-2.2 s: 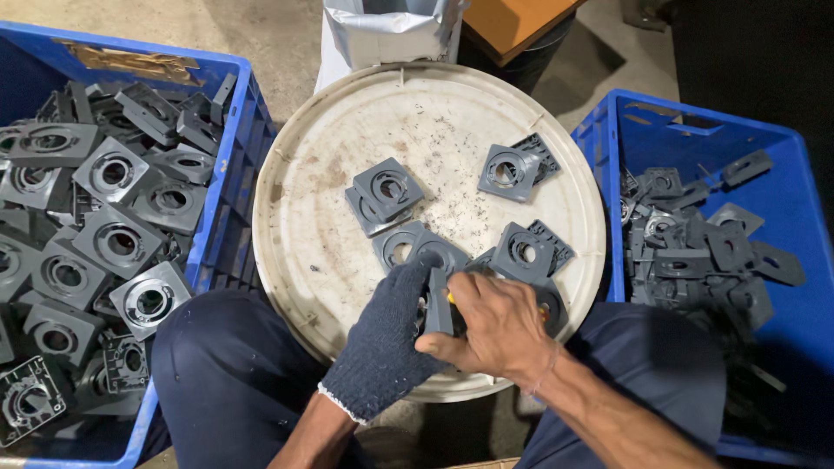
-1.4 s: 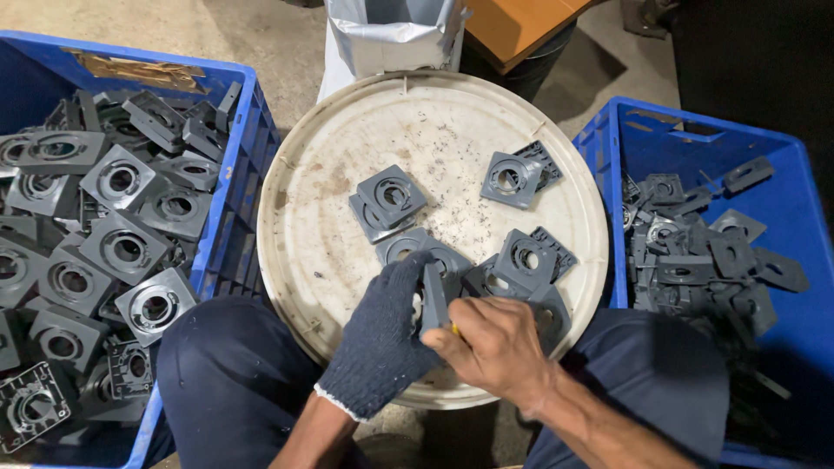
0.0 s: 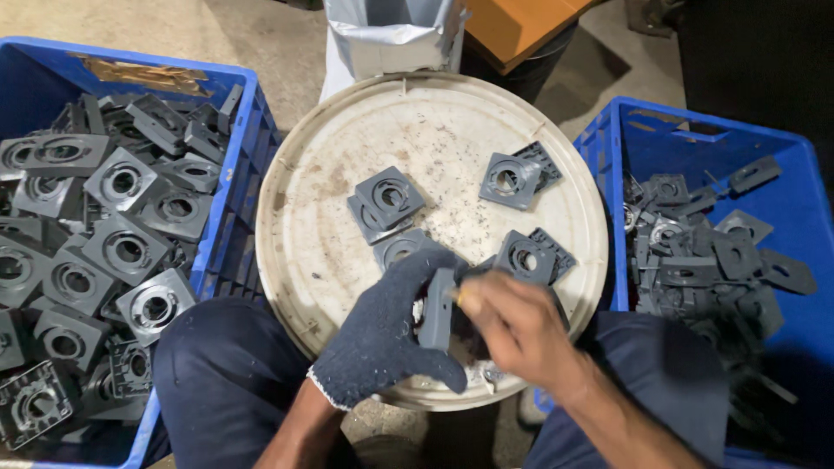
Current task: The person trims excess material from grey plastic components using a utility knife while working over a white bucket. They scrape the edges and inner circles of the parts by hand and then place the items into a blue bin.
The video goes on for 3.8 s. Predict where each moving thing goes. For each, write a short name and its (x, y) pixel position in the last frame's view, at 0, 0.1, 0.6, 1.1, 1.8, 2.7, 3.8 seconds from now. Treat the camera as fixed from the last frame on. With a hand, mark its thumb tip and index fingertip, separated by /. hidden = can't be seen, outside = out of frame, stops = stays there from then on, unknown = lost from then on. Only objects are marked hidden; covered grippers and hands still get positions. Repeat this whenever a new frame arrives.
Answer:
yellow utility knife: (456, 296) (460, 278) (470, 279) (486, 311) (462, 293) (476, 243) (502, 286)
grey square plastic part: (437, 310) (443, 313) (442, 318) (440, 310) (415, 305) (89, 242) (46, 315)
grey square plastic part: (390, 197) (390, 197) (390, 197) (390, 197) (390, 197) (390, 197) (426, 294)
left hand: (465, 379)/(447, 258) (469, 378)/(450, 260) (466, 407)/(456, 263) (458, 390)/(437, 255) (396, 274)/(402, 253) (228, 248)/(225, 205) (468, 336)/(425, 244)
right hand: (470, 301)/(462, 295) (469, 287)/(463, 286) (480, 283)/(474, 281) (472, 322)/(466, 324) (456, 305)/(462, 287) (452, 242)/(469, 245) (467, 292)/(480, 258)

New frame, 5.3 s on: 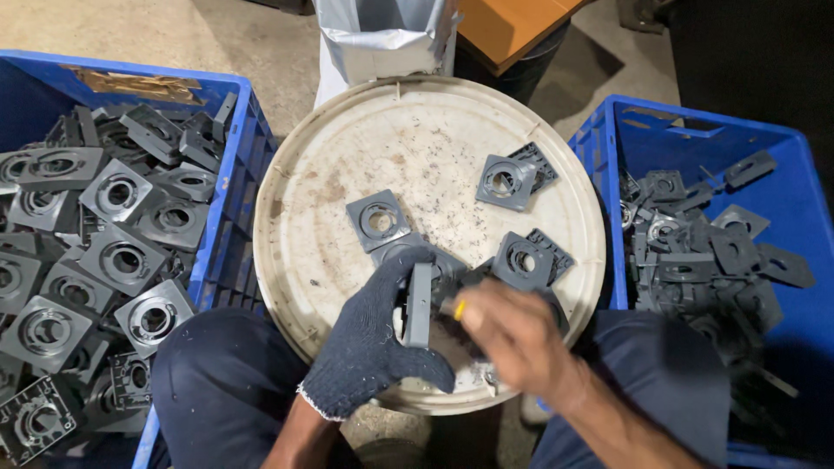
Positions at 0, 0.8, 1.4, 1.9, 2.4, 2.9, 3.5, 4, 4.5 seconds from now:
yellow utility knife: (460, 309) (454, 353) (479, 287) (465, 299) (472, 315) (477, 269) (459, 294) (470, 298) (447, 252)
grey square plastic part: (418, 306) (416, 302) (438, 296) (440, 311) (437, 306) (449, 322) (418, 295) (377, 270) (38, 337)
left hand: (452, 382)/(426, 257) (418, 296)/(421, 266) (466, 343)/(431, 261) (457, 357)/(421, 269) (462, 347)/(418, 256) (432, 303)/(434, 279) (393, 285)/(395, 259) (369, 271)/(377, 247) (385, 276)/(370, 245)
right hand: (464, 319)/(455, 310) (428, 381)/(442, 334) (470, 302)/(468, 268) (434, 358)/(476, 296) (438, 335)/(474, 320) (466, 280)/(466, 258) (426, 339)/(472, 290) (449, 297)/(479, 305) (441, 270)/(441, 240)

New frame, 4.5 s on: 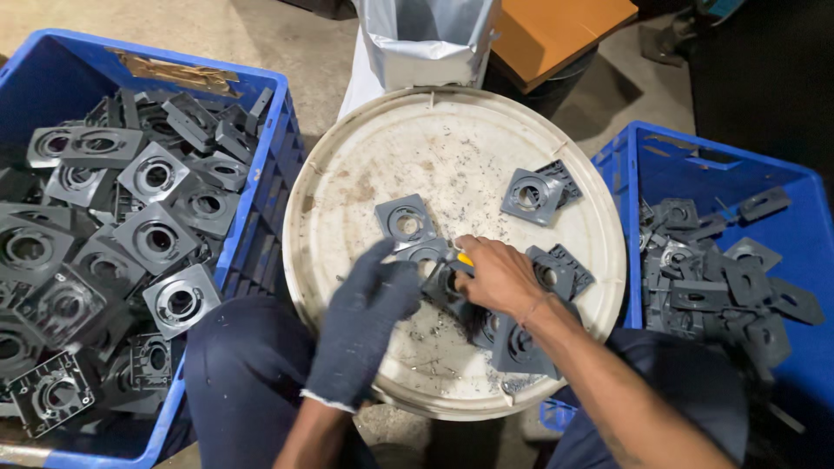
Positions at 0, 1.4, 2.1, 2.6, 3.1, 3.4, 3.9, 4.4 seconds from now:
yellow utility knife: (465, 261) (478, 320) (473, 341) (483, 371) (495, 293) (474, 323) (467, 362) (482, 321)
grey square plastic part: (450, 284) (462, 324) (452, 312) (437, 336) (461, 328) (456, 319) (452, 315) (458, 328)
left hand: (410, 278)/(394, 247) (471, 358)/(454, 283) (466, 350)/(442, 271) (404, 268)/(439, 277) (494, 396)/(471, 280) (486, 388)/(461, 273) (484, 377)/(459, 264) (493, 407)/(474, 279)
right hand: (458, 278)/(460, 248) (444, 359)/(483, 328) (440, 350)/(477, 345) (456, 366)/(469, 340) (508, 303)/(496, 295) (482, 336)/(470, 328) (482, 355)/(475, 343) (490, 329)/(481, 317)

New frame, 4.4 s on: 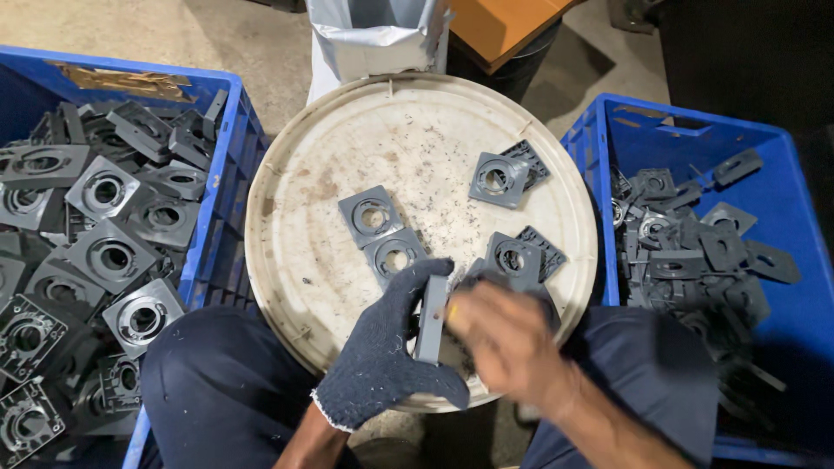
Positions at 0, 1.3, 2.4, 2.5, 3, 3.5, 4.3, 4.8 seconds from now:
yellow utility knife: (451, 311) (459, 299) (448, 231) (477, 240) (477, 276) (448, 301) (453, 278) (460, 275)
grey square plastic part: (431, 319) (426, 309) (7, 318) stops
grey square plastic part: (395, 258) (395, 258) (443, 254) (446, 254) (407, 290) (429, 313) stops
left hand: (467, 396)/(443, 269) (400, 279)/(403, 252) (430, 291)/(386, 216) (444, 296)/(405, 218) (452, 333)/(405, 244) (448, 348)/(421, 264) (464, 370)/(431, 255) (464, 390)/(438, 257)
right hand: (458, 318)/(450, 307) (433, 356)/(467, 291) (432, 256)/(441, 223) (452, 271)/(460, 227) (469, 293)/(470, 265) (416, 361)/(457, 296) (459, 284)/(451, 280) (469, 276)/(461, 277)

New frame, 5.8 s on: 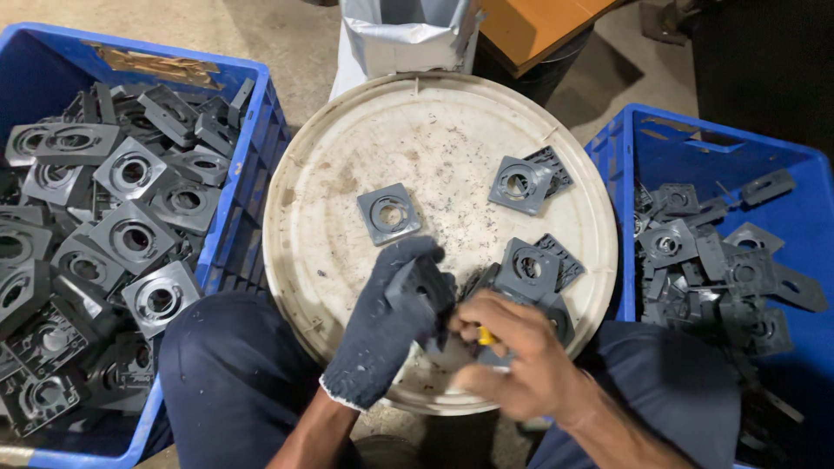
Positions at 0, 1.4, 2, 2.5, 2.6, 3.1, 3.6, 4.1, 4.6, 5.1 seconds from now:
yellow utility knife: (485, 336) (459, 299) (459, 317) (493, 290) (495, 271) (459, 286) (472, 292) (468, 285) (500, 273) (485, 277)
grey square plastic part: (424, 300) (442, 310) (438, 302) (462, 341) (447, 310) (421, 284) (386, 256) (83, 200) stops
grey square plastic part: (390, 214) (390, 214) (390, 214) (390, 214) (390, 214) (390, 214) (390, 214) (394, 213) (439, 258) (424, 296)
left hand: (436, 302)/(428, 246) (460, 351)/(437, 263) (460, 335)/(428, 252) (446, 306)/(461, 283) (428, 285)/(432, 264) (400, 276)/(401, 253) (376, 265)/(373, 234) (420, 238)/(383, 175) (439, 304)/(420, 208) (462, 344)/(429, 256)
right hand: (460, 374)/(457, 324) (423, 356)/(468, 298) (426, 336)/(468, 328) (462, 296)/(468, 282) (468, 281)/(482, 254) (420, 329)/(472, 284) (445, 300)/(476, 297) (464, 292)/(465, 269) (473, 274)/(466, 282) (466, 306)/(449, 311)

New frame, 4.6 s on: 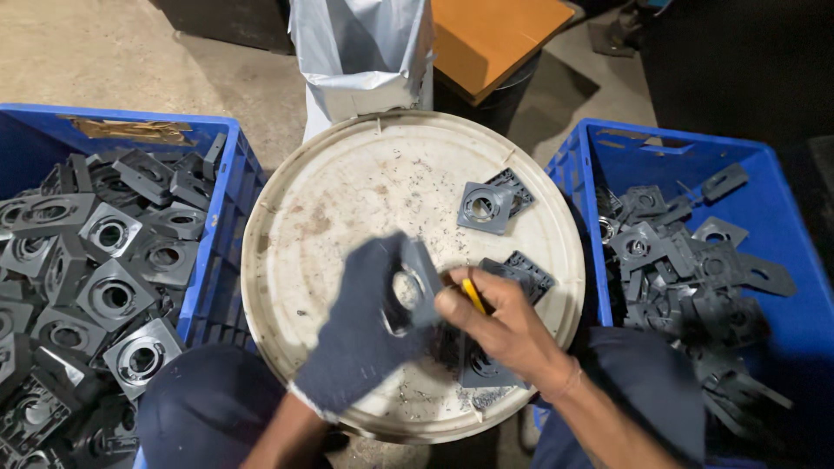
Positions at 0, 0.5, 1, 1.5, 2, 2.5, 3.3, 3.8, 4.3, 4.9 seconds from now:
yellow utility knife: (472, 294) (458, 300) (446, 304) (438, 338) (444, 314) (436, 328) (464, 336) (451, 308) (440, 326) (445, 340)
grey square plastic part: (413, 285) (403, 324) (421, 338) (411, 333) (410, 338) (415, 345) (415, 326) (404, 324) (423, 335) (420, 329)
left hand: (419, 331)/(391, 239) (443, 367)/(407, 284) (459, 399)/(421, 288) (445, 403)/(410, 283) (447, 416)/(420, 285) (452, 426)/(428, 291) (414, 326)/(378, 274) (445, 374)/(401, 270) (443, 372)/(417, 290) (447, 368)/(407, 277)
right hand: (445, 298)/(441, 306) (443, 329)/(430, 336) (453, 311)/(445, 303) (447, 348)/(435, 336) (448, 322)/(439, 322) (440, 331)/(434, 324) (431, 344)/(442, 344) (446, 323)/(445, 297) (408, 383)/(452, 328) (419, 369)/(454, 353)

